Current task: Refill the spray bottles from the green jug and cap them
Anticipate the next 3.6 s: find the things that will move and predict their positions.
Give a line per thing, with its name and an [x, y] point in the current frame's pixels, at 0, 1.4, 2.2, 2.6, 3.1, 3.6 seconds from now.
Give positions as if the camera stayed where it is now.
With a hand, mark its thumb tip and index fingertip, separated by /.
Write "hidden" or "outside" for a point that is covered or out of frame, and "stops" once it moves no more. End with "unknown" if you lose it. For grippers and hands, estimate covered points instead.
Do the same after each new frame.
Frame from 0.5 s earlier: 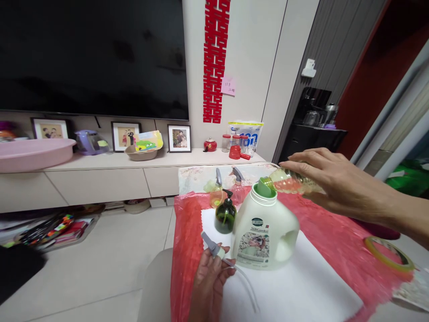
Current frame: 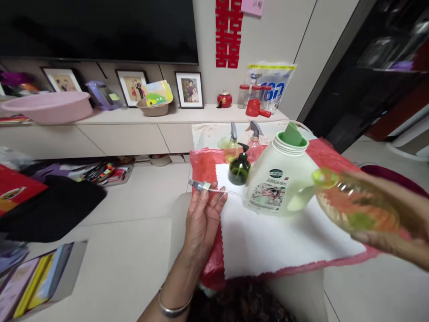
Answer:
ribbed yellow spray bottle: [355, 206] [274, 239] [262, 235] [258, 231] [257, 239] [374, 226]
grey trigger spray head with tube: [200, 186] [235, 197] [218, 190] [218, 189] [225, 195] hidden
left hand: [208, 188]/[206, 186] [248, 214]/[252, 202] [231, 199]/[233, 195] [230, 202]/[233, 194] [236, 210]/[244, 204] [243, 192]/[238, 185]
right hand: [353, 226]/[347, 175] [282, 241]/[272, 210] [263, 255]/[277, 216] [272, 247]/[275, 212] [262, 263]/[259, 216] [352, 240]/[362, 200]

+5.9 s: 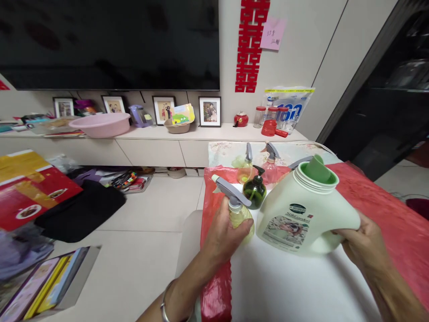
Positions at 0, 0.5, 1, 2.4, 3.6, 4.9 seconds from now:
ribbed yellow spray bottle: [241, 225] [274, 212] [289, 192] [279, 200] stops
grey trigger spray head with tube: [232, 192] [273, 185] [286, 176] [290, 177] stops
large pale green detergent jug: [305, 215] [374, 232] [378, 239] [383, 240] stops
left hand: [249, 219]/[242, 200] [283, 214]/[276, 197] [289, 198]/[284, 184] [266, 239]/[262, 232] [253, 234]/[250, 261] [250, 233]/[253, 263]
right hand: [327, 226]/[329, 211] [409, 248]/[417, 243] [410, 257]/[417, 251] [320, 286]/[319, 274] [282, 247]/[280, 268] [286, 247]/[278, 269]

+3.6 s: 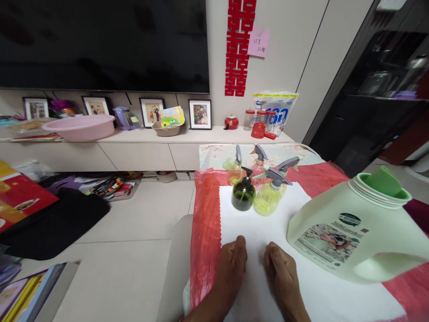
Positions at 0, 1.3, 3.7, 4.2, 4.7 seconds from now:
ribbed yellow spray bottle: [267, 199] [267, 199] [277, 193] [279, 205] [264, 220]
grey trigger spray head with tube: [276, 178] [276, 178] [274, 176] [283, 186] [268, 196]
left hand: [242, 235]/[240, 263] [239, 234]/[243, 264] [279, 202]/[270, 181] [281, 201]/[282, 190] [270, 216]/[267, 205]

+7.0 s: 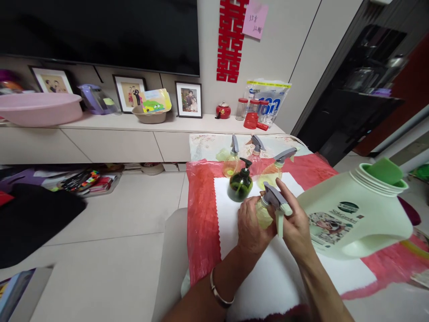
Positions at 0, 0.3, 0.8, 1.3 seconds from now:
grey trigger spray head with tube: [276, 199] [280, 202] [375, 157] hidden
left hand: [275, 212]/[263, 199] [274, 211]/[264, 198] [268, 218]/[260, 199] [266, 218]/[259, 197]
right hand: [269, 206]/[276, 180] [264, 206]/[277, 179] [321, 162]/[349, 130] unknown

